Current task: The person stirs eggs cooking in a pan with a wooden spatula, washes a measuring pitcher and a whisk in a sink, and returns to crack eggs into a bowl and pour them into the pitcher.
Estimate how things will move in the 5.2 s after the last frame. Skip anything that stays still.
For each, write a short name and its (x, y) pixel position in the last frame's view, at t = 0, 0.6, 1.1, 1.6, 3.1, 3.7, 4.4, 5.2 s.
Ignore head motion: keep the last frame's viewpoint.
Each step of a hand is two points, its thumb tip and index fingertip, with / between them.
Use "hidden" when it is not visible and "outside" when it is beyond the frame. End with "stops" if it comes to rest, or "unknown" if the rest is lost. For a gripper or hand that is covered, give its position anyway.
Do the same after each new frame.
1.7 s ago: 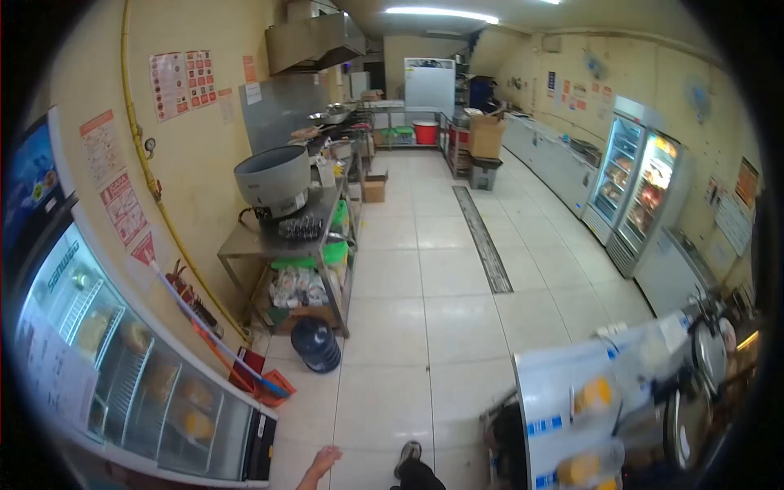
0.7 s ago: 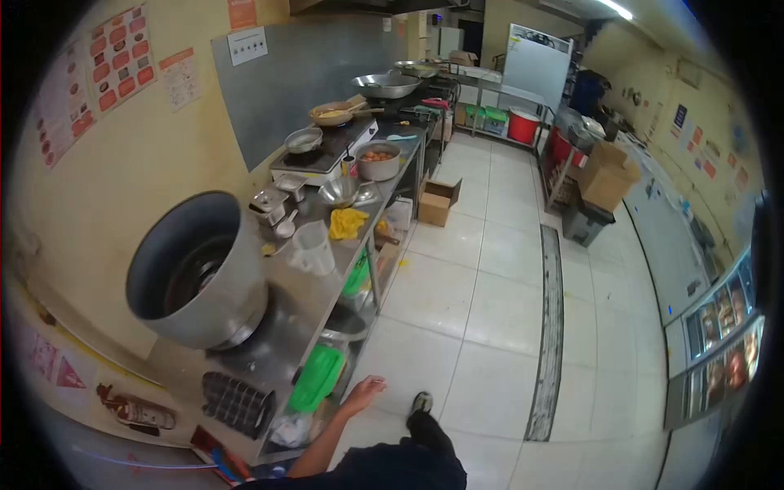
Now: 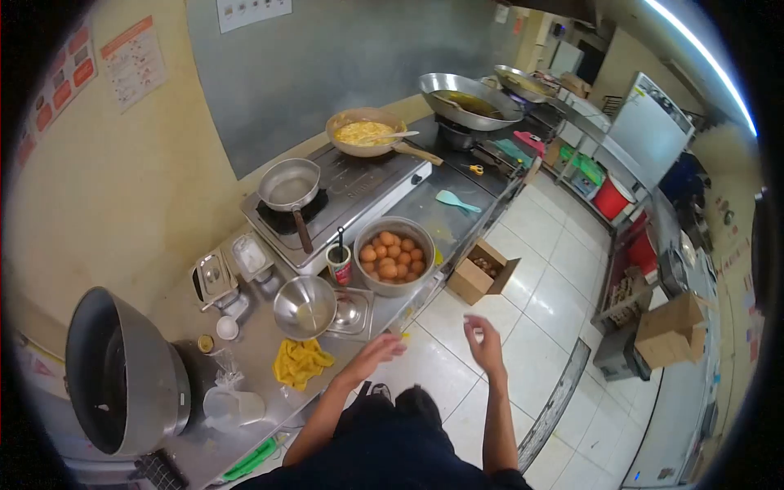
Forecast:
frying pan with eggs: (365, 132) (365, 132) (370, 125) (374, 124) (374, 124) (388, 118) stops
light wooden spatula: (397, 135) (386, 131) (409, 112) (385, 112) (389, 126) hidden hidden (397, 134)
left hand: (392, 345)/(401, 341) (423, 159)/(427, 165) (414, 148)/(426, 154) (419, 149)/(431, 155) (413, 152)/(426, 159) (414, 155)/(421, 160) (405, 154)/(412, 159) (407, 190)/(404, 196)
right hand: (469, 326)/(470, 318) (393, 134)/(393, 129) (423, 105)/(421, 106) (400, 108)/(395, 106) (402, 115)/(389, 118) (381, 136)/(380, 135) (398, 135)/(395, 133) (418, 184)/(418, 188)

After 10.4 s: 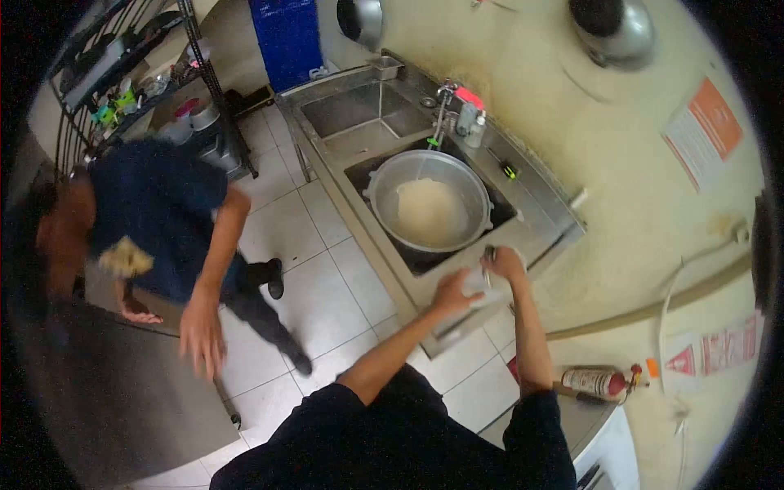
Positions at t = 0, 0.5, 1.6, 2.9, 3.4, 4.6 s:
translucent plastic measuring pitcher: (486, 282) (409, 141) (379, 130) (402, 149) (397, 145) (397, 161)
metal wire whisk: (488, 261) (410, 130) (387, 128) (407, 140) hidden (394, 120)
left hand: (480, 293)/(468, 270) (388, 145)/(383, 150) (375, 124)/(368, 129) (387, 139)/(388, 141) (394, 136)/(401, 134) (386, 116)/(386, 117)
right hand: (481, 259)/(492, 253) (405, 122)/(415, 125) (395, 113)/(399, 120) (452, 106)/(456, 106) (388, 60)/(390, 56) (414, 120)/(420, 125)

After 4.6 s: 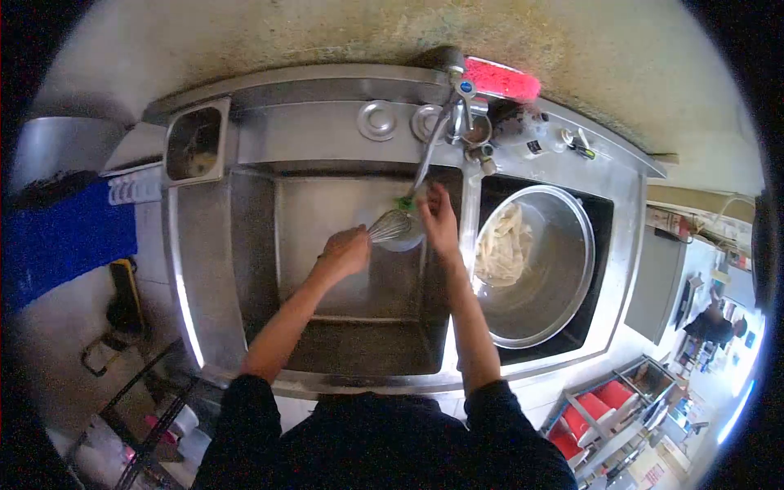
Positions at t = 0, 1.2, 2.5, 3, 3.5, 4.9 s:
metal wire whisk: (382, 229) (302, 260) (330, 252) (319, 249) (318, 228) (300, 251)
yellow sponge with steel scourer: (200, 157) (199, 150) (351, 215) (348, 248) (323, 247) (306, 249)
left hand: (368, 244)/(362, 237) (308, 266)/(307, 264) (335, 263)/(318, 255) (319, 263)/(303, 251) (316, 254)/(302, 236) (296, 250)/(299, 241)
right hand: (421, 202)/(429, 191) (201, 162)/(184, 149) (338, 221)/(343, 221) (329, 214)/(318, 225) (316, 248)/(307, 228) (292, 249)/(288, 236)

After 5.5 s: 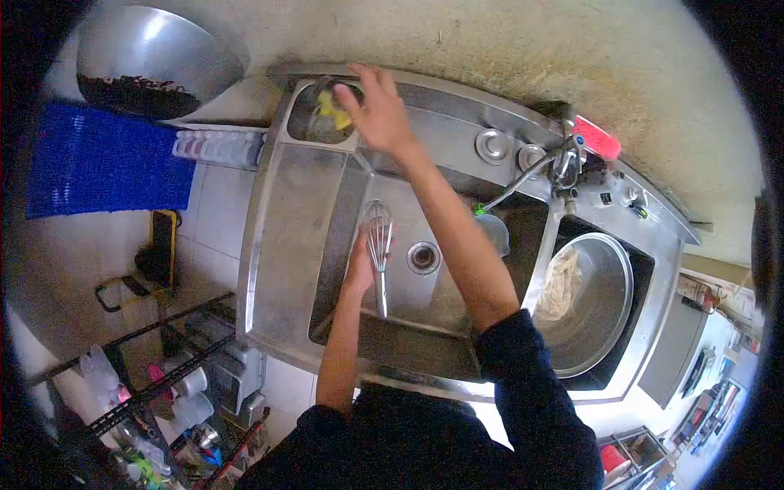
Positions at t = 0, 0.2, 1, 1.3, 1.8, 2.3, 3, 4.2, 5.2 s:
translucent plastic measuring pitcher: (492, 236) (492, 236) (492, 236) (492, 236) (492, 236) (492, 236) (492, 236) (492, 236) (392, 290)
metal wire whisk: (380, 251) (390, 245) (435, 222) (439, 251) (450, 274) (530, 213) (524, 221) (402, 221) (275, 250)
faucet spout with green tip: (517, 184) (517, 184) (509, 179) (548, 206) (566, 211) stops
left hand: (360, 225)/(382, 222) (381, 218)/(401, 225) (442, 213)/(447, 202) (452, 236)/(457, 230) (463, 250)/(466, 240) (543, 192)/(546, 176) (552, 201)/(544, 184) (395, 247)/(385, 207) (373, 280)/(367, 281)
right hand: (356, 94)/(368, 78) (477, 182)/(481, 184) (473, 198)/(470, 198) (542, 242)/(544, 241) (588, 190)/(601, 178) (595, 158)/(597, 135) (561, 188)/(553, 181) (489, 266)/(496, 254) (411, 235)/(410, 226)

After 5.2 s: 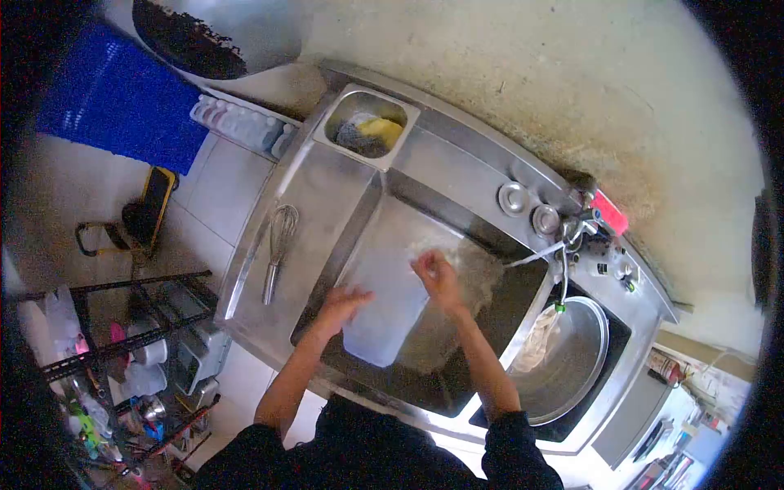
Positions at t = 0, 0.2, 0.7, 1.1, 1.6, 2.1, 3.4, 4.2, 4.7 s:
translucent plastic measuring pitcher: (385, 312) (359, 299) (359, 295) (418, 255) (460, 291) (471, 261) (456, 256) (403, 246) (415, 278)
yellow sponge with steel scourer: (376, 131) (376, 131) (366, 122) (462, 295) (466, 275) (470, 254) hidden (461, 284) (376, 136)
left hand: (374, 300)/(366, 299) (362, 304)/(351, 300) (368, 306)/(353, 293) (424, 293)/(427, 278) (467, 324)/(471, 319) (467, 279)/(494, 251) (450, 253)/(451, 237) (388, 234)/(405, 231) (389, 252)/(414, 255)
right hand: (420, 265)/(421, 255) (379, 155)/(373, 136) (369, 139)/(365, 116) (462, 279)/(451, 272) (461, 312)/(464, 290) (463, 279)/(470, 253) (451, 260)/(455, 241) (478, 270)/(464, 256) (469, 196)/(465, 191)

